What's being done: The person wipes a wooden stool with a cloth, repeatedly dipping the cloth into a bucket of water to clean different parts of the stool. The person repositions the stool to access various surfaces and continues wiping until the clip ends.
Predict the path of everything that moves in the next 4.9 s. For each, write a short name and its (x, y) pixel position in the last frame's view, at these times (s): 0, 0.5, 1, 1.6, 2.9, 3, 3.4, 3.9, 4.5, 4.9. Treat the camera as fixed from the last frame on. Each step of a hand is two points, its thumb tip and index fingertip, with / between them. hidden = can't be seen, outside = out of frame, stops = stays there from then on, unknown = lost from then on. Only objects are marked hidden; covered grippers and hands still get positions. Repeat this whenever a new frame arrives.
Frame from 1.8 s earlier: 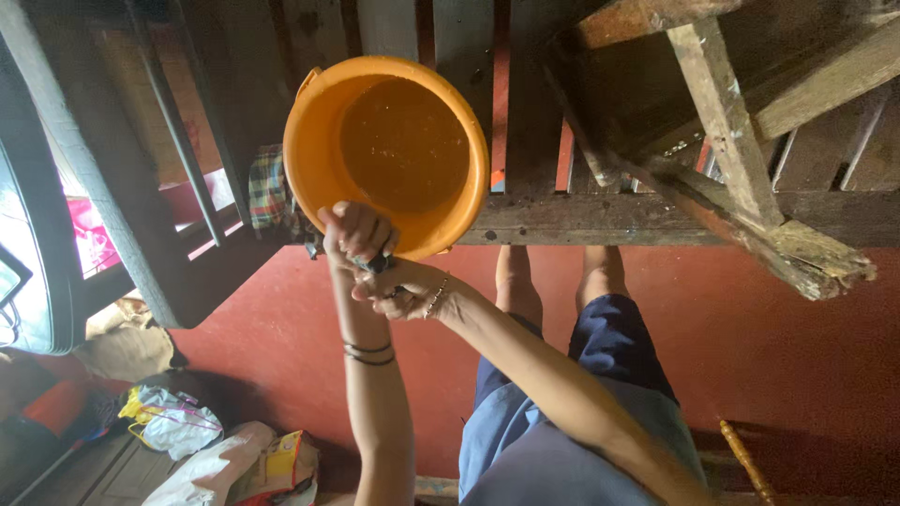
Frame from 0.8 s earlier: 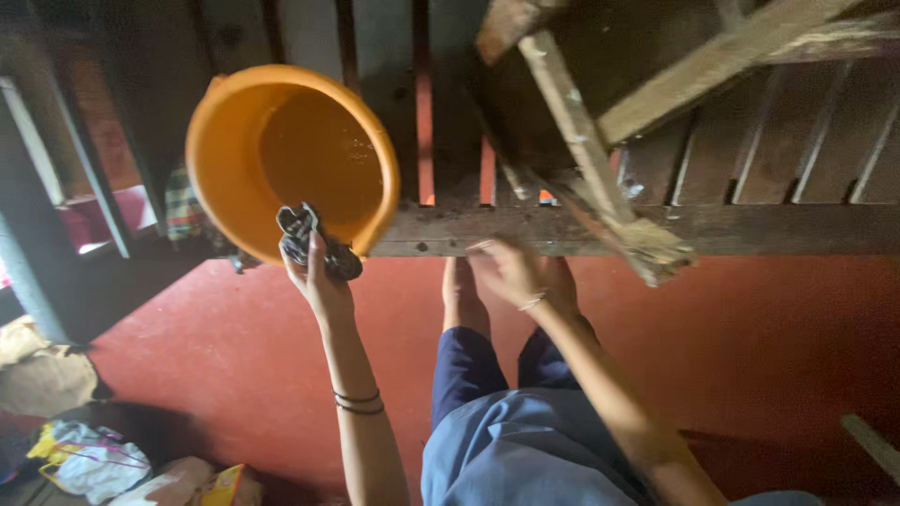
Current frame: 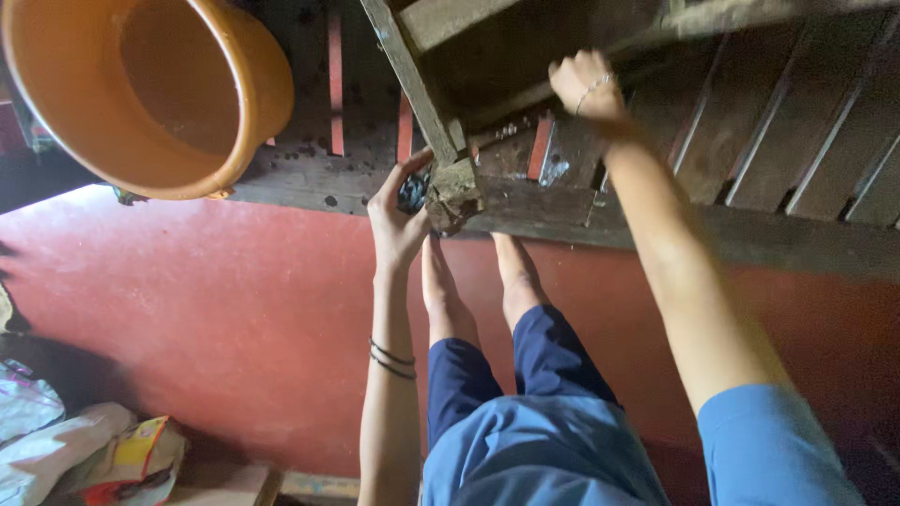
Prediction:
dark blue checked cloth: (413, 191) (418, 218) (423, 241) (510, 180) (490, 177) (495, 173) (494, 137) (567, 95) (491, 121) (534, 92)
worn wooden stool: (541, 63) (635, 165) (662, 155) (587, 100) (503, 209) (503, 209) (503, 209) (503, 209) (531, 150) (532, 138)
left hand: (435, 190)/(424, 150) (427, 197)/(393, 164) (449, 230)/(417, 218) (520, 177)/(509, 145) (501, 183)/(481, 158) (496, 179)/(481, 149) (472, 157)/(442, 138) (419, 129)/(368, 125) (425, 121)/(415, 113) (422, 121)/(404, 101)
right hand: (568, 80)/(567, 76) (520, 184)/(525, 176) (513, 176)/(533, 164) (532, 195)/(551, 163) (537, 187)/(554, 164) (530, 193)/(539, 168) (531, 108)/(508, 101) (592, 79)/(588, 69) (493, 110)/(500, 82) (527, 130)/(515, 105)

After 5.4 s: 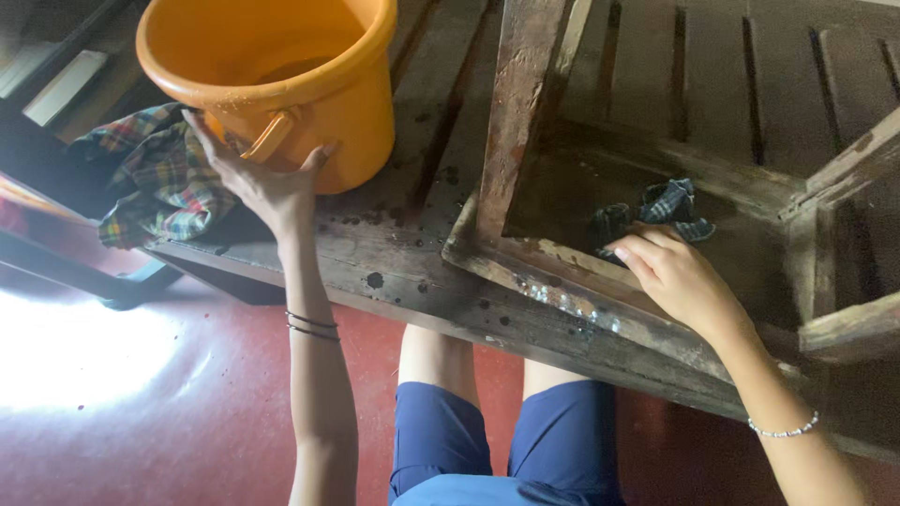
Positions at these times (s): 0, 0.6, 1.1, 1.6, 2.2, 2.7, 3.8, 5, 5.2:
dark blue checked cloth: (652, 216) (653, 215) (705, 227) (564, 217) (722, 209) (570, 191) (593, 219) (590, 197) (585, 206)
worn wooden stool: (654, 204) (654, 204) (661, 218) (643, 217) (636, 218) (644, 224) (637, 220) stops
orange plastic bucket: (278, 82) (338, 65) (312, 18) stops
left hand: (332, 153)/(199, 126) (394, 96)/(305, 56) (525, 202)/(505, 190) (516, 205)/(501, 183) (511, 206)/(496, 179) (514, 209)/(495, 167) (510, 209)/(492, 183) (491, 241)/(472, 203) (491, 239)/(472, 202)
right hand: (619, 254)/(614, 248) (617, 258)/(608, 250) (724, 207)/(764, 194) (564, 244)/(553, 212) (668, 214)/(715, 199) (556, 222)/(561, 197) (594, 238)/(584, 238) (525, 227)/(507, 220) (533, 172)/(528, 168)

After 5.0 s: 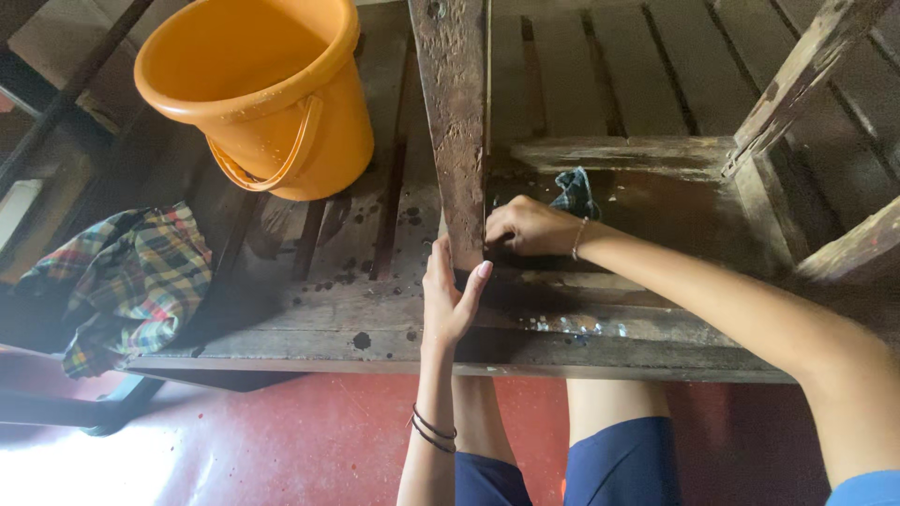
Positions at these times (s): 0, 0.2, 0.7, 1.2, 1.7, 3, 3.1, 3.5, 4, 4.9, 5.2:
dark blue checked cloth: (565, 197) (561, 206) (588, 203) (574, 198) (618, 208) (570, 192) (555, 205) (604, 212) (578, 202) (608, 200) (591, 206)
right hand: (511, 240)/(493, 238) (505, 187)/(498, 185) (566, 182)/(566, 178) (543, 184)/(540, 180) (599, 190)/(606, 184) (528, 244)/(514, 244) (560, 240)/(542, 243) (589, 225)/(589, 215) (573, 191)/(575, 194) (593, 206)/(599, 213) (631, 214)/(632, 191)

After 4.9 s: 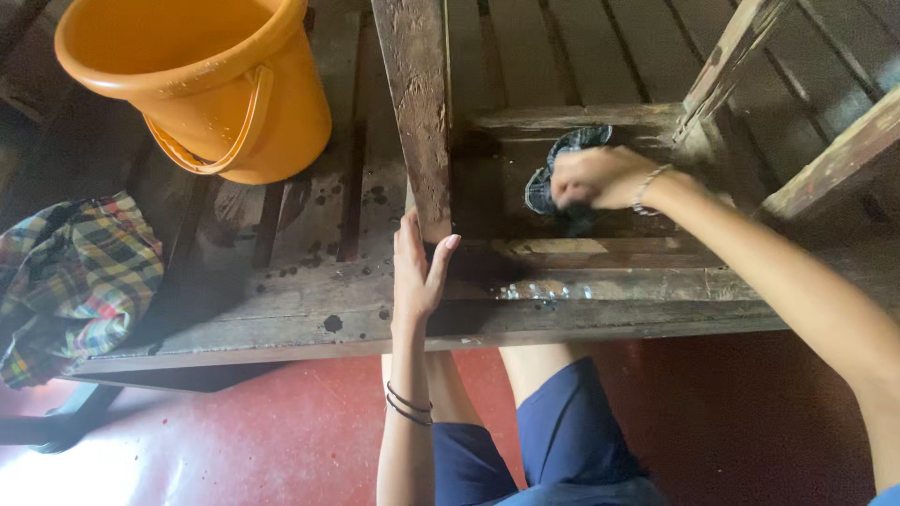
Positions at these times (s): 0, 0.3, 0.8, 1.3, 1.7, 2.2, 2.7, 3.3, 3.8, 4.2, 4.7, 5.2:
dark blue checked cloth: (565, 177) (549, 184) (494, 191) (566, 177) (542, 180) (554, 208) (566, 179) (503, 180) (561, 194) (567, 202) (599, 197) (656, 186)
worn wooden stool: (577, 176) (584, 182) (582, 182) (577, 174) (573, 181) (570, 191) (569, 186) (573, 184) (573, 184) (576, 180) (585, 181) (613, 169)
left hand: (455, 238)/(423, 206) (458, 244)/(430, 213) (456, 246)/(428, 214) (449, 243)/(419, 213) (451, 246)/(424, 215) (454, 247)/(426, 216) (456, 246)/(430, 214) (453, 245)/(427, 214) (444, 244)/(421, 214) (455, 240)/(431, 208) (572, 247)/(583, 222) (697, 234)/(702, 203)
right hand: (552, 185)/(558, 191) (589, 190)/(588, 168) (493, 232)/(472, 231) (575, 188)/(568, 183) (542, 195)/(541, 193) (575, 206)/(571, 200) (571, 194)/(568, 188) (471, 208)/(460, 197) (594, 237)/(578, 236) (659, 180)/(649, 167) (773, 185)/outside (776, 178)/outside

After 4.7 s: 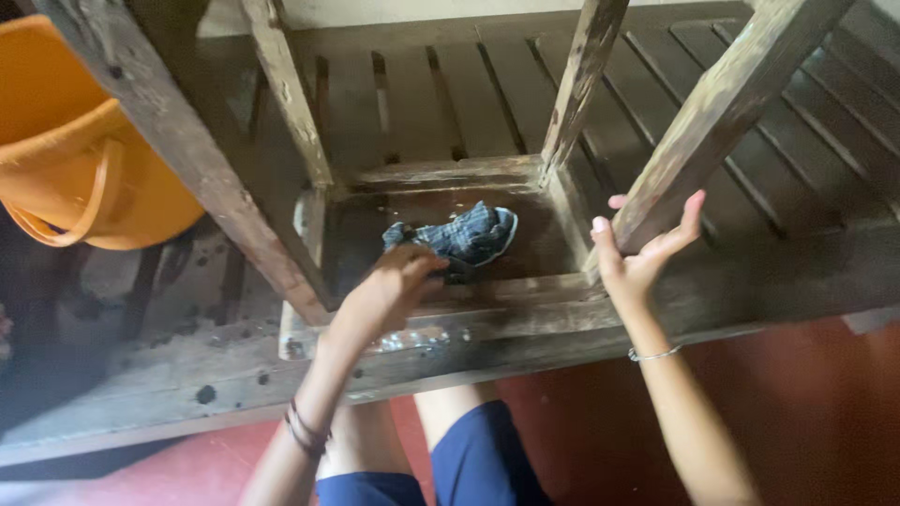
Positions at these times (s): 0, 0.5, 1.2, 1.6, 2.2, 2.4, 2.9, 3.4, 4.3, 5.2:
dark blue checked cloth: (457, 239) (527, 221) (533, 232) (529, 198) (544, 234) (530, 205) (538, 225) (538, 216) (489, 199) (511, 213)
worn wooden stool: (443, 225) (485, 205) (480, 211) (471, 210) (477, 210) (479, 210) (475, 207) (472, 201) (459, 208) (463, 204)
left hand: (433, 289)/(440, 265) (564, 265)/(566, 236) (560, 258)/(576, 251) (556, 230)/(565, 219) (522, 259)/(549, 251) (532, 208)/(546, 201) (548, 211)/(546, 208) (552, 225)/(558, 219) (526, 189)/(529, 190) (531, 238)/(540, 230)
right hand: (602, 221)/(696, 197) (605, 215)/(696, 191) (667, 197)/(612, 216) (579, 177)/(582, 158) (581, 189)/(569, 175) (581, 194)/(572, 164) (579, 193)/(568, 163) (579, 197)/(564, 170) (567, 221)/(562, 183) (570, 215)/(564, 176)

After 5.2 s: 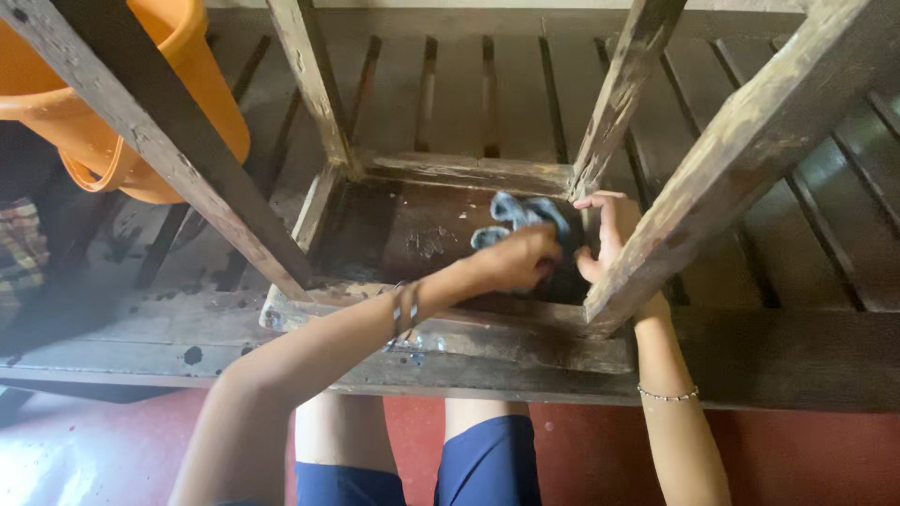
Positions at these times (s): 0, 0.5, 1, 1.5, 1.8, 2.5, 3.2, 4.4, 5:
dark blue checked cloth: (526, 232) (371, 187) (526, 211) (440, 208) (528, 218) (414, 262) (387, 237) (344, 218) (430, 228)
worn wooden stool: (457, 222) (449, 229) (444, 230) (451, 229) (448, 228) (434, 242) (419, 239) (417, 235) (411, 234)
left hand: (543, 262)/(554, 255) (387, 212)/(378, 205) (513, 220)/(509, 218) (466, 204)/(457, 210) (548, 229)/(548, 223) (372, 296)/(369, 271) (254, 265)/(292, 258) (270, 273)/(298, 264) (275, 270)/(300, 265)
right hand: (582, 247)/(581, 205) (575, 252)/(554, 241) (571, 261)/(555, 250) (569, 248)/(602, 196) (574, 249)/(603, 197) (681, 228)/(690, 223) (386, 263)/(410, 232) (354, 237)/(332, 224) (441, 220)/(448, 227)

